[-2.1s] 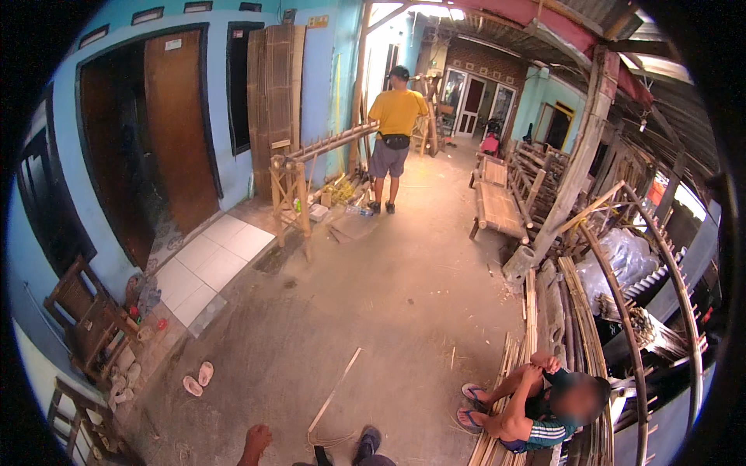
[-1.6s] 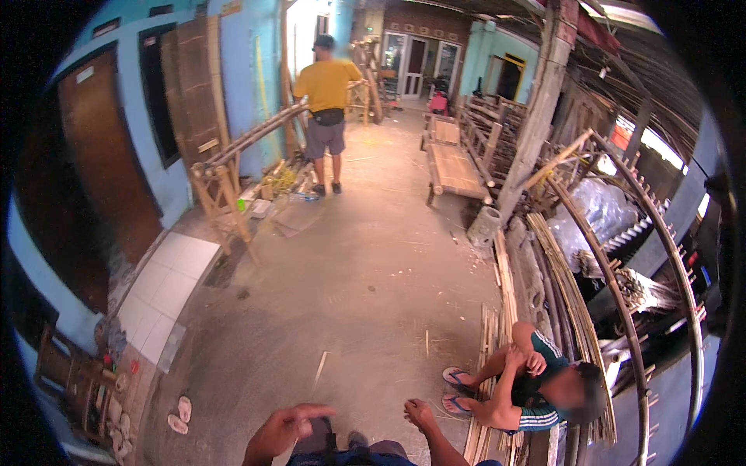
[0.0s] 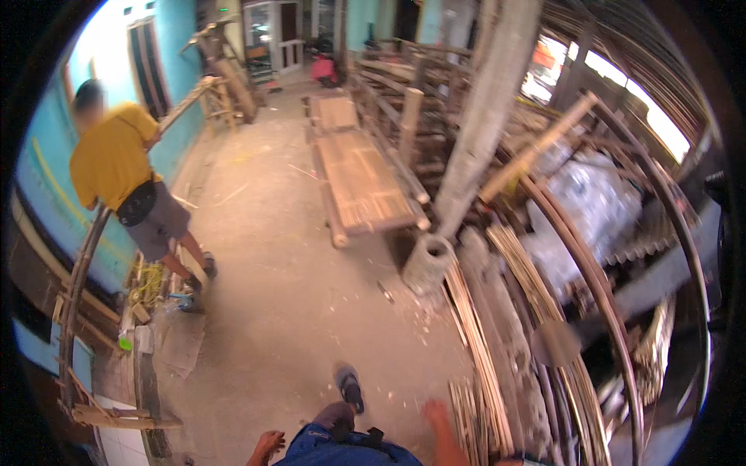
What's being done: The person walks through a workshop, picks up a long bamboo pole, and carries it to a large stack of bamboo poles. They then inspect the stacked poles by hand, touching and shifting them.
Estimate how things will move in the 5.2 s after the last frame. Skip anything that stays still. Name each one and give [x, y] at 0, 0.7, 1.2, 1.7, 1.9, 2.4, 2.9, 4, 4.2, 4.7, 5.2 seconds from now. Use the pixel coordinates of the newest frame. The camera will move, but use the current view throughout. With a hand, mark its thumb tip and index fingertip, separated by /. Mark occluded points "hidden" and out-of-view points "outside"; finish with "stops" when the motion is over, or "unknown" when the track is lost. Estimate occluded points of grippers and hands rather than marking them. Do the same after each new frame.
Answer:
long dark brown bamboo pole: hidden [119, 183] [119, 183] [119, 183] [119, 183] [119, 183] [119, 183] [113, 183] [109, 175] [126, 109] [196, 96]
left hand: [282, 430]/[284, 436] [267, 308]/[270, 318] [255, 286]/[256, 293] [208, 152]/[207, 159] [210, 131]/[208, 137] [145, 134]/[142, 139] [108, 174]/[103, 187] [112, 174]/[104, 184] [116, 166]/[109, 175] [132, 104]/[122, 106] [214, 75]/[210, 67]
right hand: [422, 403]/[422, 404] [394, 301]/[395, 307] [333, 197]/[334, 202] [300, 181]/[302, 184] [295, 152]/[296, 156] [270, 144]/[272, 145] [257, 141]/[257, 144] [244, 138]/[246, 142] [239, 141]/[242, 145] [236, 140]/[238, 144] [206, 96]/[207, 97]

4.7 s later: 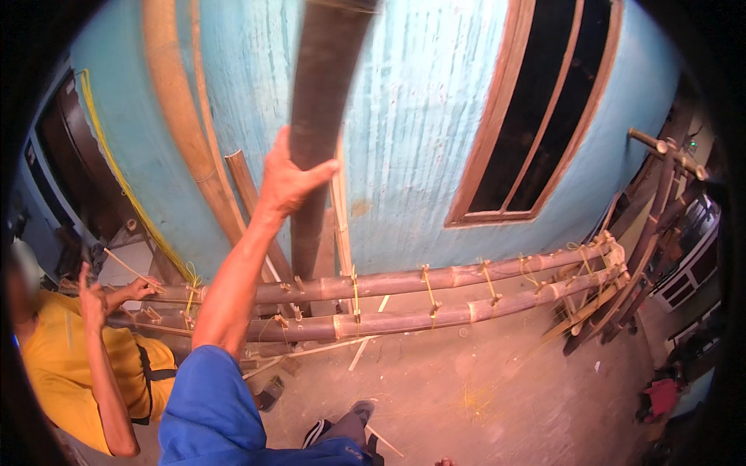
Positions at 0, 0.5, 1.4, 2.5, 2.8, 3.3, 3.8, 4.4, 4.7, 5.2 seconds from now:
long dark brown bamboo pole: [312, 157] [518, 386] outside outside outside outside outside hidden hidden hidden
left hand: [339, 165]/[313, 129] outside/[602, 453] outside/[477, 460] outside outside outside unknown
right hand: [442, 460]/[437, 460] [499, 445]/[514, 423] outside outside outside unknown

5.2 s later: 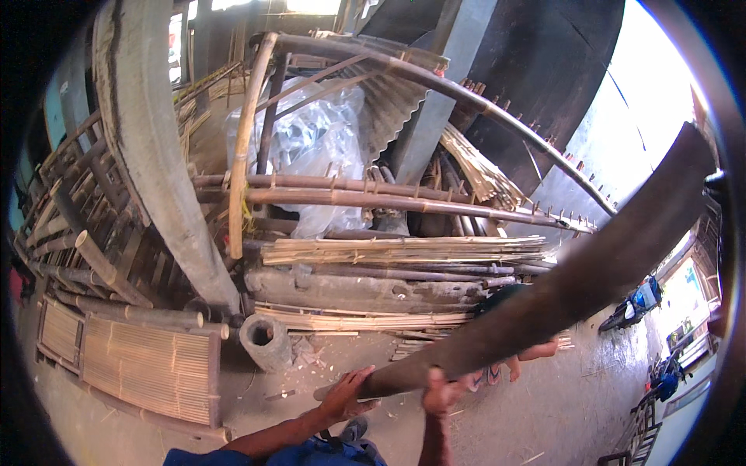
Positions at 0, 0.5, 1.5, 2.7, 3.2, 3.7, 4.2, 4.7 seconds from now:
long dark brown bamboo pole: [434, 362] [326, 317] [382, 364] [396, 270] [390, 259] [384, 252] [386, 254] [405, 274]
left hand: [375, 405]/[371, 369] [348, 369]/[343, 352] [405, 394]/[399, 398] [393, 253]/[403, 269] [394, 255]/[401, 269] [386, 251]/[392, 264] [385, 278]/[400, 296] [430, 354]/[416, 369]
right hand: [426, 372]/[453, 346] [335, 363]/[352, 336] outside [418, 377]/[435, 372] [414, 318]/[424, 312] [408, 338]/[419, 338] [422, 381]/[433, 381] [432, 381]/[441, 382]

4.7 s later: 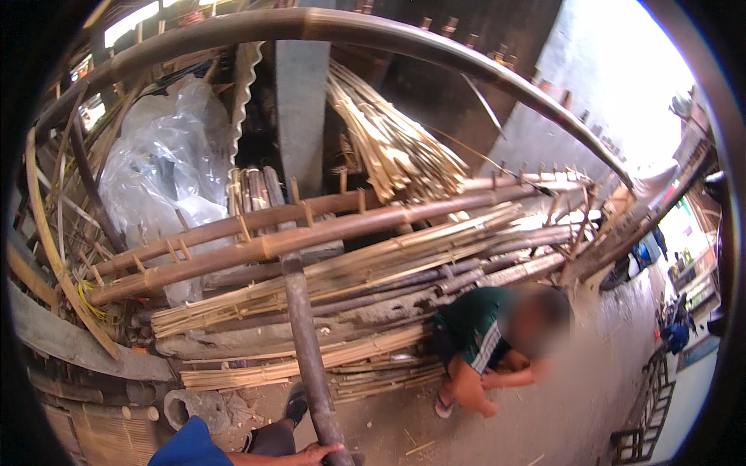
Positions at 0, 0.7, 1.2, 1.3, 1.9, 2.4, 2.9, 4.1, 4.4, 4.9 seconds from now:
long dark brown bamboo pole: [302, 324] [404, 406] [413, 294] [412, 241] [360, 140] [373, 126] [368, 160] stops
left hand: [340, 442]/[335, 446] outside [409, 301]/[412, 300] [398, 239]/[406, 241] [269, 405]/[268, 409] [262, 440]/[261, 440] [257, 462]/[262, 465] [292, 464]/[288, 459] outside outside
right hand: outside/[365, 465] outside outside [427, 463]/[450, 450] [440, 240]/[449, 237] [455, 177]/[448, 175] [374, 379]/[375, 387] outside outside outside

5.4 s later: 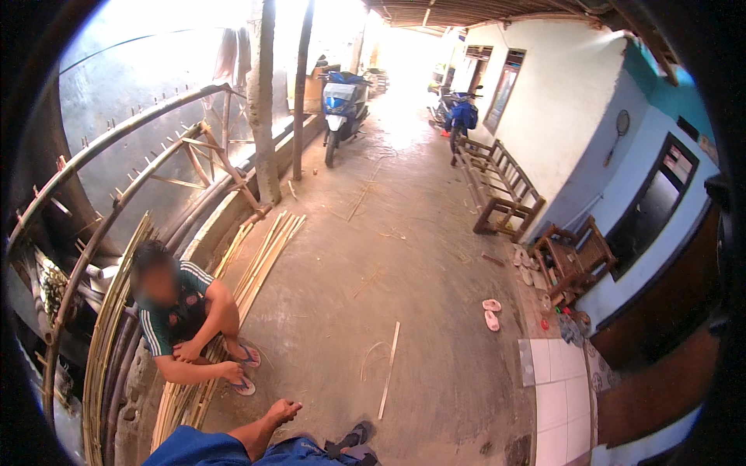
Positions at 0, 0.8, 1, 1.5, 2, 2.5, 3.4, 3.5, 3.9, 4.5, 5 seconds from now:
left hand: [300, 405]/[296, 412] [340, 294]/[338, 304] [358, 248]/[355, 257] [413, 178]/[414, 189] [376, 148]/[375, 160] [397, 116]/[401, 124] [415, 110]/[412, 114] [412, 111]/[409, 115] [397, 129]/[395, 133] [398, 113]/[396, 117] [398, 108]/[398, 110]
right hand: [392, 458]/[390, 459] [432, 359]/[430, 366] [427, 343]/[425, 349] [450, 237]/[449, 241] [415, 221]/[416, 227] [415, 172]/[416, 178] [430, 159]/[431, 165] [429, 157]/[429, 162] [441, 136]/[440, 138] [428, 128]/[428, 130] [431, 111]/[431, 113]

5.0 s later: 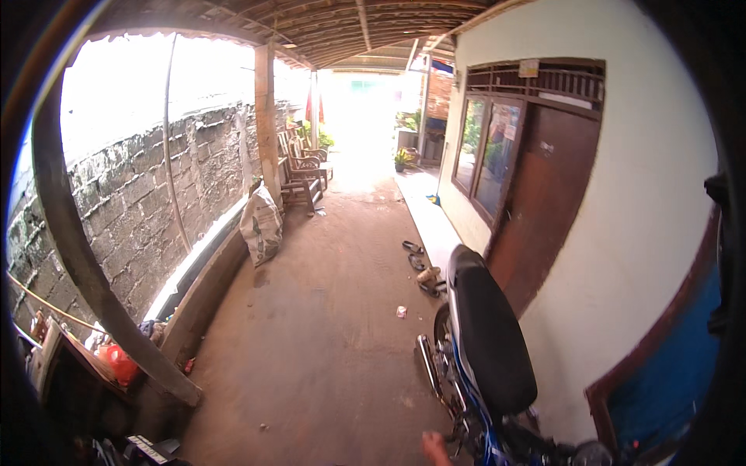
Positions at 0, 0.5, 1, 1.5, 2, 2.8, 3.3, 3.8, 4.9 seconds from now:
left hand: outside [296, 366]/[298, 377] [305, 303]/[304, 313] [316, 258]/[315, 266] [325, 216]/[324, 221] [341, 183]/[340, 188] [351, 175]/[350, 179] [350, 163]/[349, 166] [352, 151]/[352, 153]
right hand: [423, 435]/[423, 441] [396, 375]/[397, 382] [394, 304]/[393, 309] [378, 231]/[378, 234] [385, 228]/[384, 229] [380, 191]/[381, 195] [386, 169]/[386, 171] [382, 167]/[381, 169] [376, 151]/[377, 154]

